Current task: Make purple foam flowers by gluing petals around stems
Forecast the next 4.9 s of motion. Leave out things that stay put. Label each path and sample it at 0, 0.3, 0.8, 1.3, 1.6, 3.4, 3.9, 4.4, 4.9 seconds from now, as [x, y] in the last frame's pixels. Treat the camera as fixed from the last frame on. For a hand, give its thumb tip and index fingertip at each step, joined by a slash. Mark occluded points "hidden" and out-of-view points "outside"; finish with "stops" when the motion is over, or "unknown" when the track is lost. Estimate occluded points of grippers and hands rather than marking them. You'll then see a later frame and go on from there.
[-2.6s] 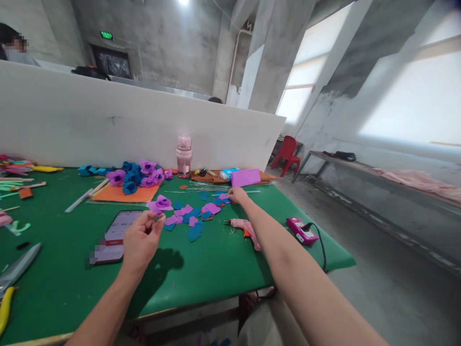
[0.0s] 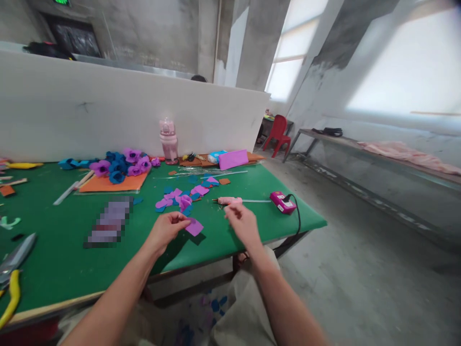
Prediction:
purple foam flower on a thin stem: [184, 202] [187, 207] [184, 203] [176, 199] [176, 200] [173, 207] stops
purple foam petal piece: [194, 227] [192, 231] [195, 226] [197, 222] [199, 224] [182, 242] stops
scissors with yellow and red handles: [7, 268] [7, 268] [7, 268] [7, 268] [7, 268] [158, 283] [160, 282] stops
left hand: [194, 221]/[190, 224] [191, 223]/[189, 226] [193, 220]/[189, 222] [171, 212]/[173, 215] [164, 208]/[163, 208] [151, 316]/[159, 293] [148, 320]/[163, 286] [147, 316]/[162, 287] [147, 313]/[162, 283]
right hand: [225, 210]/[224, 213] [237, 210]/[243, 217] [212, 216]/[213, 215] [193, 223]/[194, 222] [195, 222]/[196, 218] [181, 239]/[183, 238] [179, 243]/[183, 238] [179, 242]/[184, 242] [182, 238]/[184, 238]

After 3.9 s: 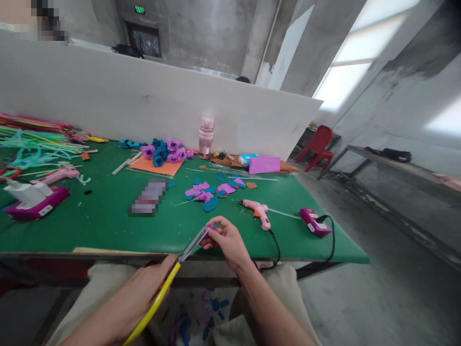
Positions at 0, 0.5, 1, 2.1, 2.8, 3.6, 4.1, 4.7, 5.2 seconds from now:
purple foam petal piece: [213, 230] [213, 230] [211, 229] [198, 228] [207, 234] [226, 221] stops
scissors with yellow and red handles: [181, 259] [181, 258] [180, 256] [170, 221] [189, 224] [189, 259] [195, 255] stops
left hand: [170, 286]/[184, 263] [169, 282]/[183, 263] [170, 280]/[184, 260] [192, 232]/[182, 215] [202, 240]/[197, 222] [176, 289]/[189, 255] [183, 283]/[194, 254] [184, 279]/[196, 255] [183, 277]/[194, 254]
right hand: [207, 229]/[209, 226] [206, 228]/[208, 230] [209, 226]/[209, 227] [210, 232]/[204, 221] [201, 239]/[201, 241] [219, 218]/[220, 222] stops

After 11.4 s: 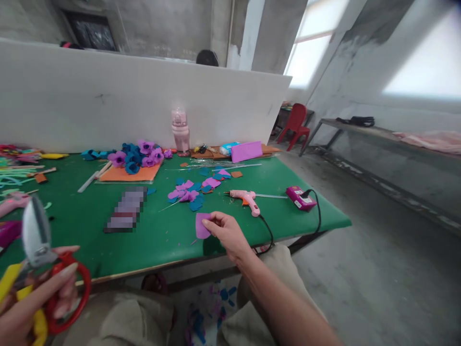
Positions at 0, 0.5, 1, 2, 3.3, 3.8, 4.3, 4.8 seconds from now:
purple foam petal piece: [202, 226] [205, 231] [198, 231] [208, 218] [209, 222] [205, 229] stops
scissors with yellow and red handles: hidden hidden [42, 244] hidden hidden [189, 243] stops
right hand: [202, 220]/[205, 224] [204, 222]/[206, 233] [198, 225]/[200, 229] [206, 214]/[210, 216] [204, 215]/[204, 216] [199, 221]/[199, 222] stops

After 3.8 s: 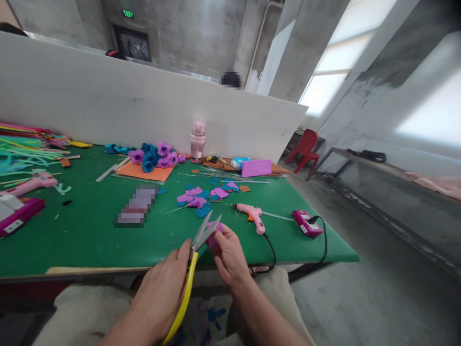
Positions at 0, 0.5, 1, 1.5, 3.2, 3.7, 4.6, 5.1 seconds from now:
purple foam petal piece: [214, 235] [215, 235] [214, 236] [214, 236] [207, 233] [217, 229] [203, 233] [202, 235]
scissors with yellow and red handles: [194, 247] [195, 246] [195, 247] [193, 249] [64, 221] stops
pink hot glue gun: [253, 212] [253, 212] [253, 212] [253, 212] [253, 212] [253, 212] [240, 223] [226, 231]
left hand: [181, 275]/[193, 245] [186, 272]/[196, 252] [187, 272]/[195, 254] [182, 275]/[193, 256] [152, 221]/[150, 213] [221, 223]/[216, 227] [201, 226]/[201, 229] [201, 226]/[201, 231]
right hand: [210, 227]/[209, 228] [210, 227]/[209, 229] [209, 227]/[208, 229] [209, 229]/[207, 231] [207, 233]/[209, 224] [258, 217]/[257, 214] [245, 228]/[240, 240] [229, 242]/[227, 247]

